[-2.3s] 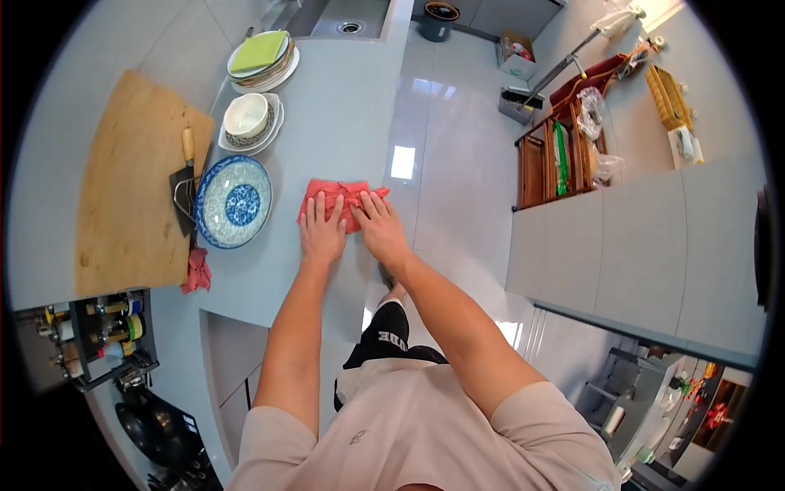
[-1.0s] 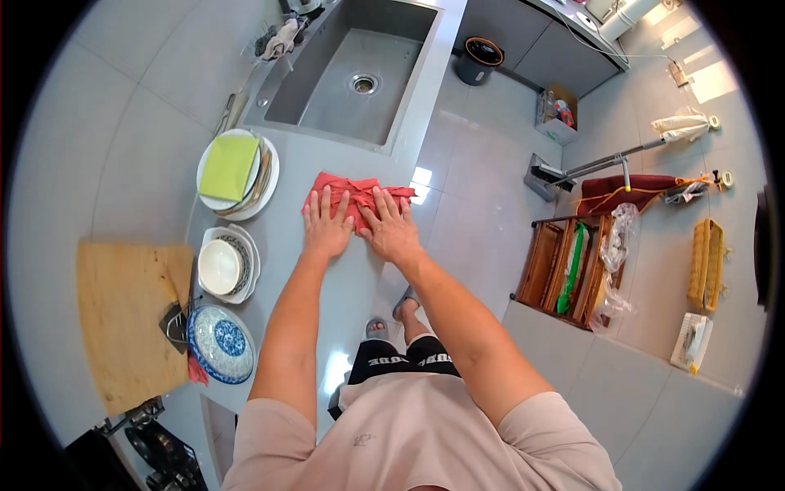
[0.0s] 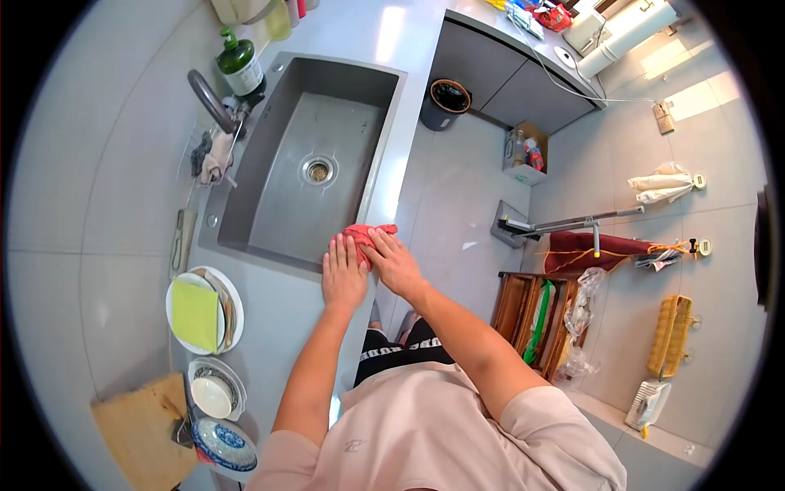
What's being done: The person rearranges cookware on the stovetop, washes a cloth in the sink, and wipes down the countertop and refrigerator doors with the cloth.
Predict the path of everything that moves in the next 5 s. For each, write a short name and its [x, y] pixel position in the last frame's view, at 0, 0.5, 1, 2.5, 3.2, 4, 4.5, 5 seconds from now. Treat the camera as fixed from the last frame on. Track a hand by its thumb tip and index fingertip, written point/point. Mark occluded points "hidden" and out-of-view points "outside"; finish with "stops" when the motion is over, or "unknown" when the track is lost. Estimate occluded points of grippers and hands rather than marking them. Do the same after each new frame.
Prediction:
red cleaning cloth: [364, 239] [379, 175] [382, 130] [269, 137] [269, 155] [257, 180] [267, 176] [288, 177]
left hand: [363, 262]/[348, 236] [381, 197]/[364, 172] [384, 140]/[370, 135] [272, 150]/[254, 151] [257, 184]/[258, 180] [256, 194]/[259, 175] [263, 179]/[267, 165] [263, 178]/[250, 177]
right hand: [376, 259]/[365, 242] [393, 192]/[380, 176] [391, 122]/[380, 119] [263, 104]/[257, 108] [260, 128]/[252, 131] [268, 203]/[259, 186] [263, 163]/[262, 154] [270, 165]/[273, 170]

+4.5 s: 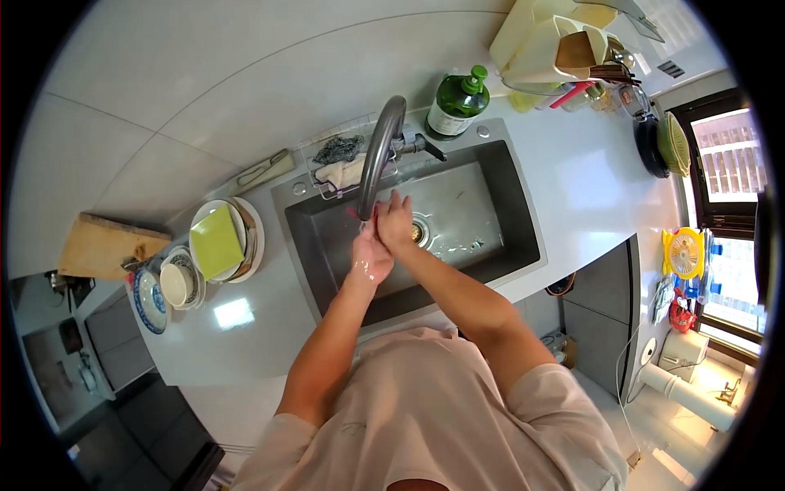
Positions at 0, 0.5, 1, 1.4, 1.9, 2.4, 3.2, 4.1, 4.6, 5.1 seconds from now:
red cleaning cloth: [370, 218] [380, 245] [366, 222] [387, 239] [376, 199] [367, 222] [369, 238] [380, 236] [382, 225] [363, 227]
left hand: [365, 219]/[379, 212] [364, 223]/[358, 205] [347, 220]/[337, 204] [371, 244]/[370, 247] [356, 213]/[372, 205] [371, 219]/[382, 212] [354, 212]/[367, 217] [364, 218]/[371, 211] [348, 224]/[354, 224] [369, 217]/[381, 218]
right hand: [380, 205]/[389, 191] [378, 224]/[379, 223] [397, 197]/[390, 195] [377, 215]/[381, 199] [367, 228]/[372, 207] [372, 209]/[387, 194] [377, 209]/[382, 206] [387, 226]/[384, 221] [407, 195]/[401, 200] [371, 223]/[380, 220]

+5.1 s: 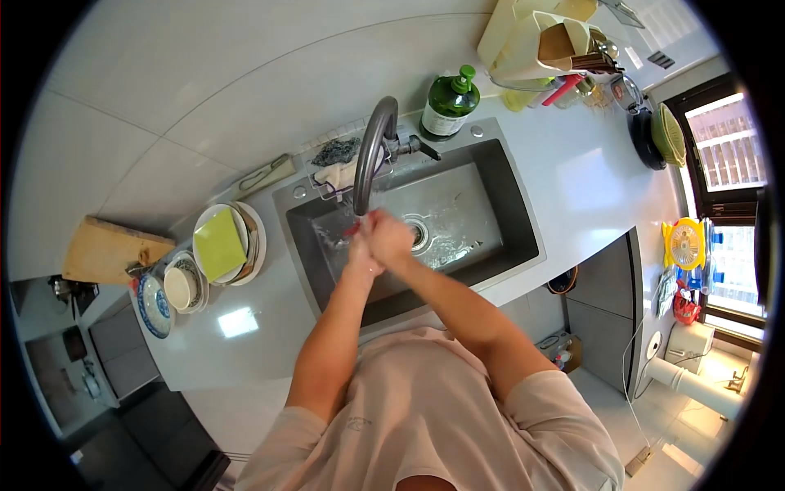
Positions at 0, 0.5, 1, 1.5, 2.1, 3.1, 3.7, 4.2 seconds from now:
red cleaning cloth: [362, 227] [364, 224] [362, 229] [369, 222] [371, 238] [378, 230] [381, 223] [378, 232]
left hand: [367, 217]/[380, 218] [359, 209]/[366, 205] [358, 217]/[370, 212] [351, 206]/[361, 205] [339, 216]/[345, 210] [362, 220]/[380, 211] [366, 216]/[369, 202] [386, 247]/[373, 213]
right hand: [369, 222]/[378, 220] [364, 215]/[373, 202] [358, 226]/[372, 209] [391, 198]/[382, 204] [379, 230]/[380, 225] [352, 238]/[360, 236] [398, 218]/[402, 201] [380, 237]/[375, 227]

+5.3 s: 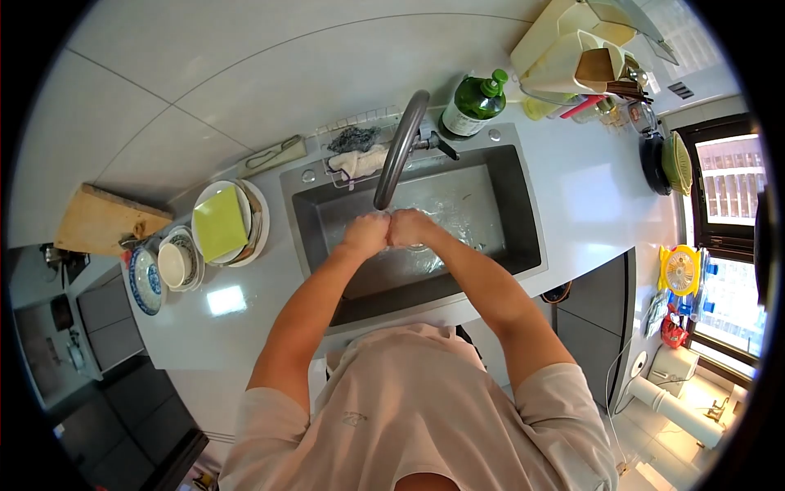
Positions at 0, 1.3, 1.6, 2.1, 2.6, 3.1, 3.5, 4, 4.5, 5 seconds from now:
red cleaning cloth: [389, 232] [390, 233] [392, 231] [400, 212] [402, 252] [407, 256] [416, 267] [428, 277] [467, 284] [447, 291]
left hand: [389, 234]/[384, 227] [402, 251]/[395, 248] [388, 238]/[386, 224] [412, 228]/[402, 220] [417, 276]/[401, 272] [392, 257]/[402, 241] [420, 285]/[412, 252] [378, 277]/[390, 261] [455, 285]/[453, 270] [457, 296]/[454, 245]
right hand: [397, 241]/[393, 230] [396, 231]/[395, 226] [391, 244]/[391, 232] [443, 182]/[462, 157] [409, 248]/[394, 234] [404, 277]/[402, 268] [424, 267]/[426, 241] [467, 266]/[448, 252] [488, 251]/[475, 230] [486, 251]/[456, 252]

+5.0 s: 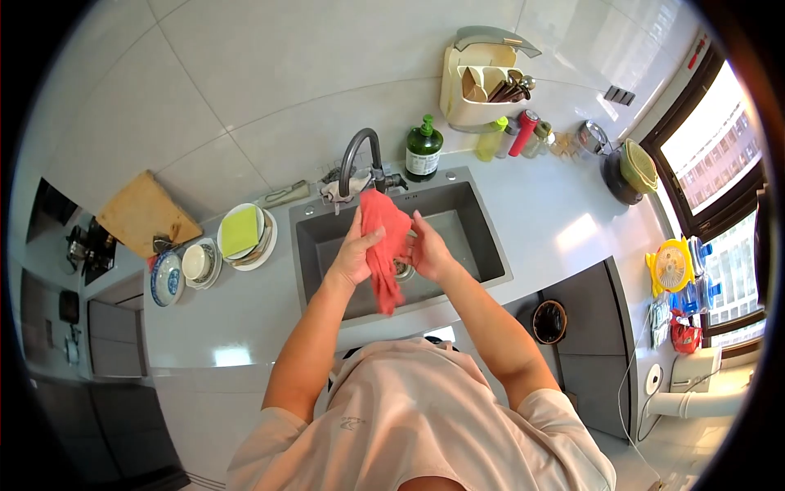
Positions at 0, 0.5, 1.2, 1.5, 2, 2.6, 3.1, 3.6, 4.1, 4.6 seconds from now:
red cleaning cloth: [384, 242] [386, 234] [403, 237] [387, 243] [350, 262] [270, 306] [251, 320] [257, 318] [264, 314] [240, 322]
left hand: [379, 225]/[380, 198] [382, 230]/[379, 216] [362, 246]/[364, 227] [342, 242]/[343, 224] [308, 275]/[308, 269] [234, 313]/[235, 308] [236, 357]/[236, 352] [232, 325]/[229, 319] [254, 335]/[248, 321] [241, 350]/[237, 336]
right hand: [413, 216]/[395, 225] [397, 223]/[391, 220] [426, 208]/[426, 194] [423, 220]/[420, 205] [387, 222]/[381, 214] [282, 276]/[287, 271] [288, 337]/[282, 332] [277, 306]/[279, 296] [283, 310]/[294, 301] [238, 329]/[237, 313]

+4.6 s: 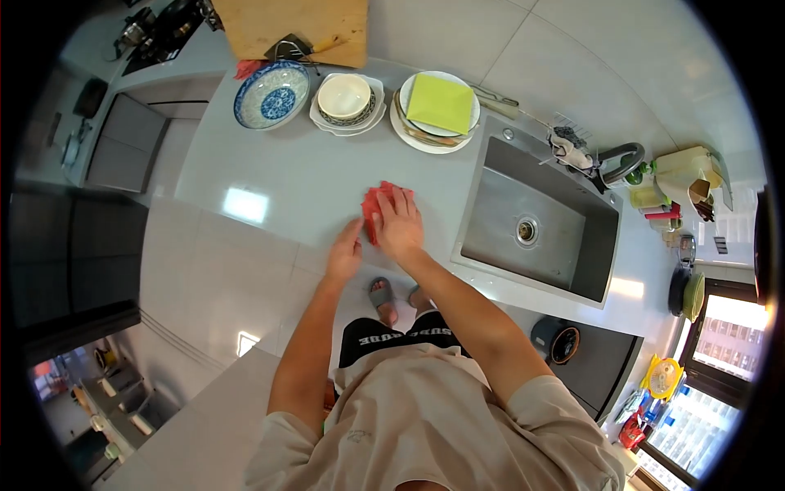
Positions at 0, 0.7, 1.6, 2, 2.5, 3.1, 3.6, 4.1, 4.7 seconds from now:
red cleaning cloth: [384, 209] [336, 214] [204, 188] [200, 150] [205, 131] [216, 97] [203, 121] [200, 127] [227, 65]
left hand: [357, 239]/[361, 220] [312, 263]/[305, 244] [189, 217]/[184, 202] [181, 174]/[183, 162] [190, 141]/[201, 137] [189, 126]/[203, 129] [189, 118]/[205, 126] [190, 102]/[208, 114] [205, 59]/[220, 67]
right hand: [377, 217]/[385, 195] [326, 243]/[325, 211] [198, 210]/[197, 188] [189, 168]/[195, 148] [194, 144]/[201, 125] [204, 109]/[215, 92] [193, 133]/[203, 114] [189, 141]/[198, 123] [220, 72]/[227, 60]

